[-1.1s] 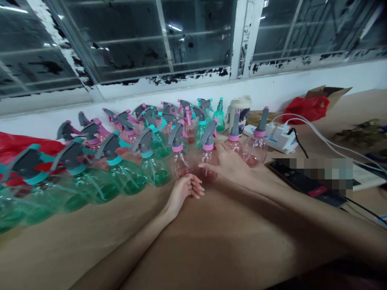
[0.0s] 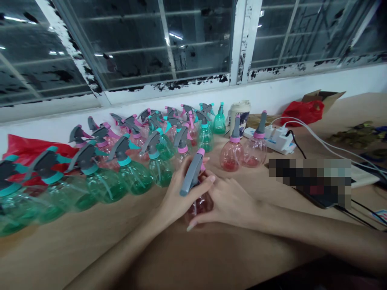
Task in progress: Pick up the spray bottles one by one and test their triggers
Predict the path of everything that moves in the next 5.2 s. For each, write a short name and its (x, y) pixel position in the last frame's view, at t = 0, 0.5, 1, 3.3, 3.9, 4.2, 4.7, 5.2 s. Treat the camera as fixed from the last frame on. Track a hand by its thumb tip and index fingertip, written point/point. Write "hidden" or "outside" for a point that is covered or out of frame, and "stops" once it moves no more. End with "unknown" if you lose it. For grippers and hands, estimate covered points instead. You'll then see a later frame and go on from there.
pink spray bottle with grey trigger: (198, 194) (195, 183) (195, 173) (191, 168) stops
left hand: (211, 179)/(208, 160) (200, 176)/(207, 162) (198, 177)/(206, 170) (201, 171)/(201, 169) (200, 172)/(202, 170) (200, 171)/(202, 168) (199, 172)/(201, 170) (201, 172)/(203, 173)
right hand: (190, 229)/(191, 179) (221, 205)/(213, 183) (213, 198)/(207, 184) (216, 199)/(207, 184) stops

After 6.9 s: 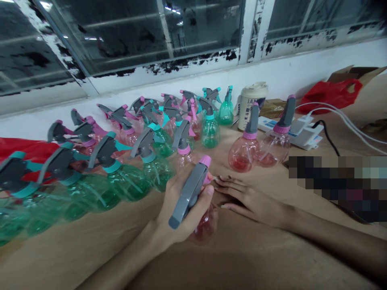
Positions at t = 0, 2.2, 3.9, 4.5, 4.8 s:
right hand: (226, 208)/(213, 188) (228, 218)/(216, 190) (210, 159)/(218, 139) (252, 148)/(258, 134) (241, 150)/(251, 135)

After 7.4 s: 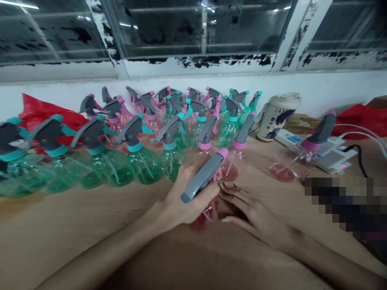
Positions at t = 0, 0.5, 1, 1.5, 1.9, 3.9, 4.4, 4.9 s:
pink spray bottle with grey trigger: (204, 196) (207, 196) (207, 196) (208, 195) (209, 195) (213, 193) hidden hidden

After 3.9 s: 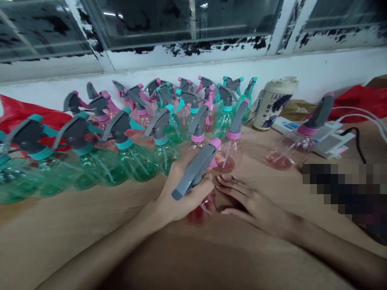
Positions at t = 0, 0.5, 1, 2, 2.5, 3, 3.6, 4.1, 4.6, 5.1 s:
pink spray bottle with grey trigger: (199, 189) hidden hidden hidden (199, 191) (224, 193) (273, 174) (261, 146) (259, 140) (259, 141)
right hand: (226, 213)/(216, 187) (226, 213)/(217, 188) (226, 213)/(217, 187) (226, 213)/(217, 188) (225, 214)/(216, 187) (221, 241)/(222, 181) (271, 195)/(273, 165) (259, 157)/(268, 140) (262, 152)/(273, 131) (300, 143)/(310, 123)

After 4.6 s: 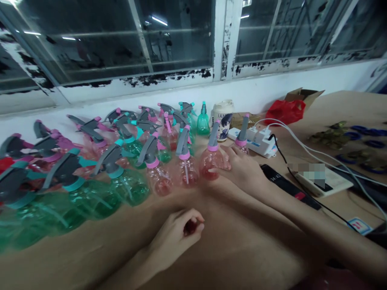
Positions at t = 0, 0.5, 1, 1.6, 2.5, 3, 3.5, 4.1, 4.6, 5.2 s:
pink spray bottle with grey trigger: (240, 149) (237, 152) (240, 157) (212, 221) (138, 261) (141, 253) (152, 242) stops
left hand: (199, 227)/(202, 229) (215, 220)/(219, 218) (231, 213)/(234, 211) (217, 232)/(201, 188) (137, 252)/(143, 233) (141, 240)/(148, 226) (153, 235)/(165, 226) (155, 233)/(172, 213) (157, 230)/(169, 215) (155, 235)/(168, 227)
right hand: (214, 169)/(220, 149) (240, 155)/(245, 138) (237, 165)/(241, 150) (209, 253)/(211, 213) (178, 263)/(174, 229) (179, 238)/(174, 229) (182, 227)/(176, 224) stops

